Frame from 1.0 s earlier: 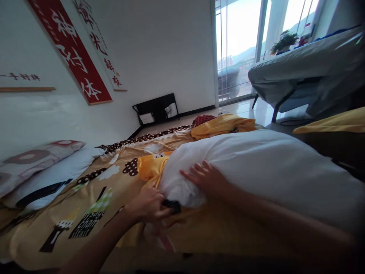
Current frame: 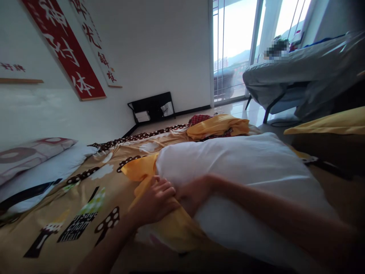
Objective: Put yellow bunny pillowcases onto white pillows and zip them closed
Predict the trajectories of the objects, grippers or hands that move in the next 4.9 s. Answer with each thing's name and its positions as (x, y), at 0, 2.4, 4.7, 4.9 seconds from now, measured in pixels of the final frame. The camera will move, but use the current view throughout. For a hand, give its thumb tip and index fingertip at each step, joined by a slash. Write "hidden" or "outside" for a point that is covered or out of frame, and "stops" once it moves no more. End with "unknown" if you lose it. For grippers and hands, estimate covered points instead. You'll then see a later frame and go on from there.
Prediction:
white pillow: hidden hidden (241, 195) (245, 208)
yellow bunny pillowcase: (157, 205) (158, 190) (159, 202) (159, 199)
left hand: (180, 202)/(176, 202) (165, 171)/(162, 166) unknown

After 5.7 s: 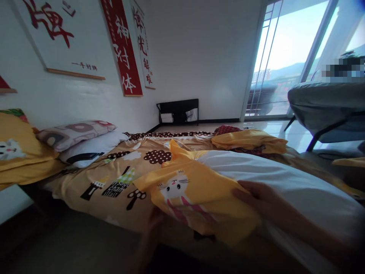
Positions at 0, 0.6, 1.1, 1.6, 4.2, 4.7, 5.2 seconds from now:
yellow bunny pillowcase: (191, 194) (183, 191) (182, 197) (178, 196) (196, 209) (192, 207) (190, 206)
right hand: (229, 191)/(235, 202) (184, 202)/(180, 197) (168, 199)/(162, 198) (162, 186)/(162, 188) (174, 190)/(166, 188) (167, 193)/(167, 192) (162, 187)/(162, 189)

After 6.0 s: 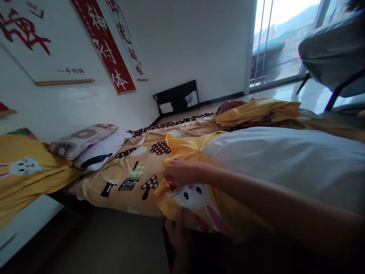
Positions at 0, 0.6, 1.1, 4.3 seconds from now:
yellow bunny pillowcase: (198, 189) (199, 192) (198, 192) (195, 169)
left hand: (177, 207)/(178, 202) (179, 213)/(183, 208) (177, 211)/(184, 212) (179, 179)/(181, 178)
right hand: (173, 183)/(172, 183) (177, 194)/(175, 193) (176, 192)/(173, 191) (177, 160)/(174, 165)

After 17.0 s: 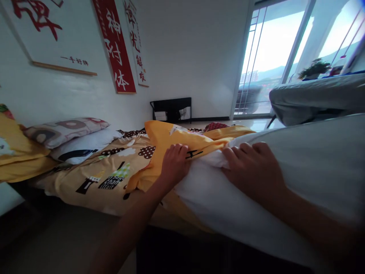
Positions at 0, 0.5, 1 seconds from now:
white pillow: (279, 186) (294, 185) (271, 179)
yellow bunny pillowcase: (165, 160) (164, 158) (151, 157)
left hand: (185, 159)/(189, 151) (206, 156)/(212, 152) (174, 145)/(178, 139)
right hand: (225, 159)/(224, 157) (196, 170)/(189, 163) (187, 168)/(183, 159)

